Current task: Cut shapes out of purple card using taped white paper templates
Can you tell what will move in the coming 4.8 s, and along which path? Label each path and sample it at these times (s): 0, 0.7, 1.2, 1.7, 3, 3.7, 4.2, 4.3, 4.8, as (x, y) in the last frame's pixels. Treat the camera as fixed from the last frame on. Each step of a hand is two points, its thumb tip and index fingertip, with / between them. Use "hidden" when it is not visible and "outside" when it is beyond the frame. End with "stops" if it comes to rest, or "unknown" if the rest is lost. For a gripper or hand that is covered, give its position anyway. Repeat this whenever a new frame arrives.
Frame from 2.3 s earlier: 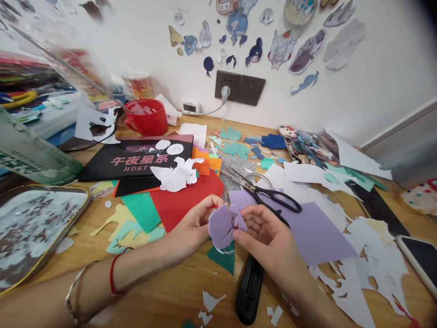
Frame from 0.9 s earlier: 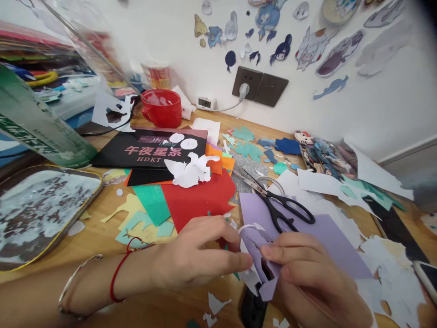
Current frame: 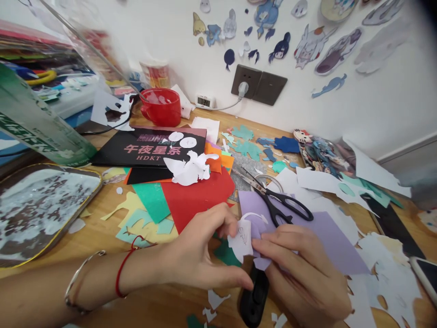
white paper template: (240, 241) (245, 227) (244, 227) (244, 236) (245, 232) (270, 208) (287, 235) (293, 224) (253, 238)
small purple card cutout: (259, 235) (257, 235) (254, 226) (262, 243) (313, 179) (301, 177) stops
large purple card sheet: (320, 233) (320, 233) (320, 233) (320, 233) (320, 233) (296, 245) (294, 243) (292, 245) (271, 271)
left hand: (255, 285)/(233, 239) (241, 229)/(232, 240) (243, 232)/(238, 240) (243, 225)/(237, 236) (240, 218)/(228, 228) (252, 190)/(250, 188) (256, 209)/(249, 212) (253, 213)/(250, 215) (232, 221)/(228, 226)
right hand: (272, 244)/(256, 245) (270, 238)/(257, 243) (253, 237)/(251, 230) (266, 233)/(271, 236) (301, 186)/(318, 166) (277, 198)/(268, 206) (285, 217)/(289, 230) (292, 206)/(299, 220) (256, 218)/(257, 228)

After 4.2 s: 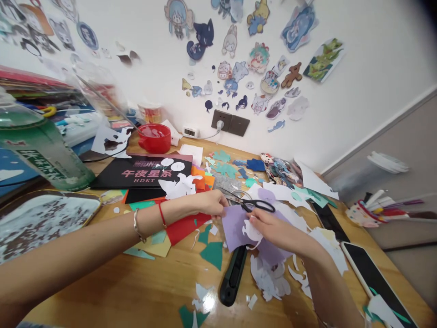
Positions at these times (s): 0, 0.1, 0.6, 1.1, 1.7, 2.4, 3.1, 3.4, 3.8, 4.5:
white paper template: (252, 231) (256, 222) (228, 232) (222, 236) (224, 229) (223, 235) (221, 236) (223, 237) (222, 233) (218, 230)
large purple card sheet: (258, 237) (256, 238) (240, 255) stops
left hand: (232, 215)/(227, 219) (229, 218)/(227, 220) (214, 226)/(211, 230) (211, 224)/(211, 229) (213, 220)/(214, 226) (212, 229)/(217, 227) (215, 237)/(216, 226) (211, 241)/(217, 226) (209, 241)/(216, 225) (210, 224)/(214, 221)
right hand: (250, 217)/(254, 227) (254, 209)/(260, 219) (228, 218)/(231, 226) (224, 227)/(227, 232) (225, 226)/(230, 225) (223, 230)/(227, 231) (223, 232)/(225, 231) (222, 231)/(228, 234) (220, 238)/(224, 227) (235, 244)/(215, 248)

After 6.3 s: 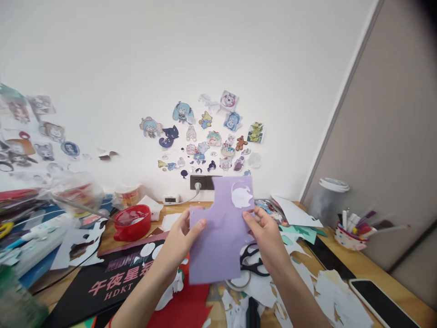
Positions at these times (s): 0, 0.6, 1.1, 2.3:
white paper template: (241, 197) (234, 210) (222, 213) (163, 212)
large purple card sheet: (220, 232) (186, 239) (187, 198) (145, 192)
right hand: (243, 210)/(245, 211) (222, 226)/(226, 222) (230, 218)/(230, 218) (265, 263)/(250, 255)

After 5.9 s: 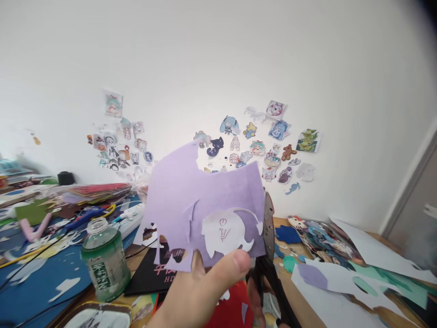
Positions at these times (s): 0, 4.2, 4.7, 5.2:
white paper template: (224, 232) (227, 233) (237, 235) (242, 237)
large purple card sheet: (201, 202) (218, 201) (239, 204) (243, 207)
black-handled scissors: (268, 255) (268, 255) (271, 259) (278, 268)
left hand: (239, 244)/(233, 227) (254, 248)/(247, 273) (260, 240)/(246, 262) (263, 251)/(255, 272)
right hand: (242, 317)/(250, 305) (271, 288)/(223, 287) (275, 300)/(235, 277) (247, 286)/(257, 276)

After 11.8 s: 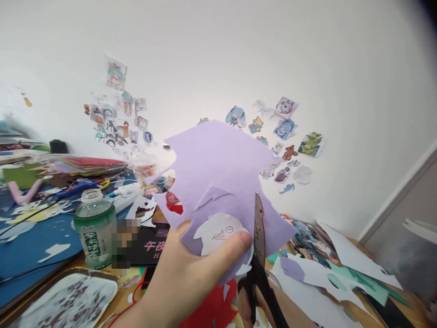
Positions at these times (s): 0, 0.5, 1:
white paper template: (220, 234) (219, 239) (220, 248)
large purple card sheet: (220, 182) (221, 182) (230, 190)
left hand: (245, 231)/(227, 252) (243, 242)/(236, 252) (247, 256)/(237, 257)

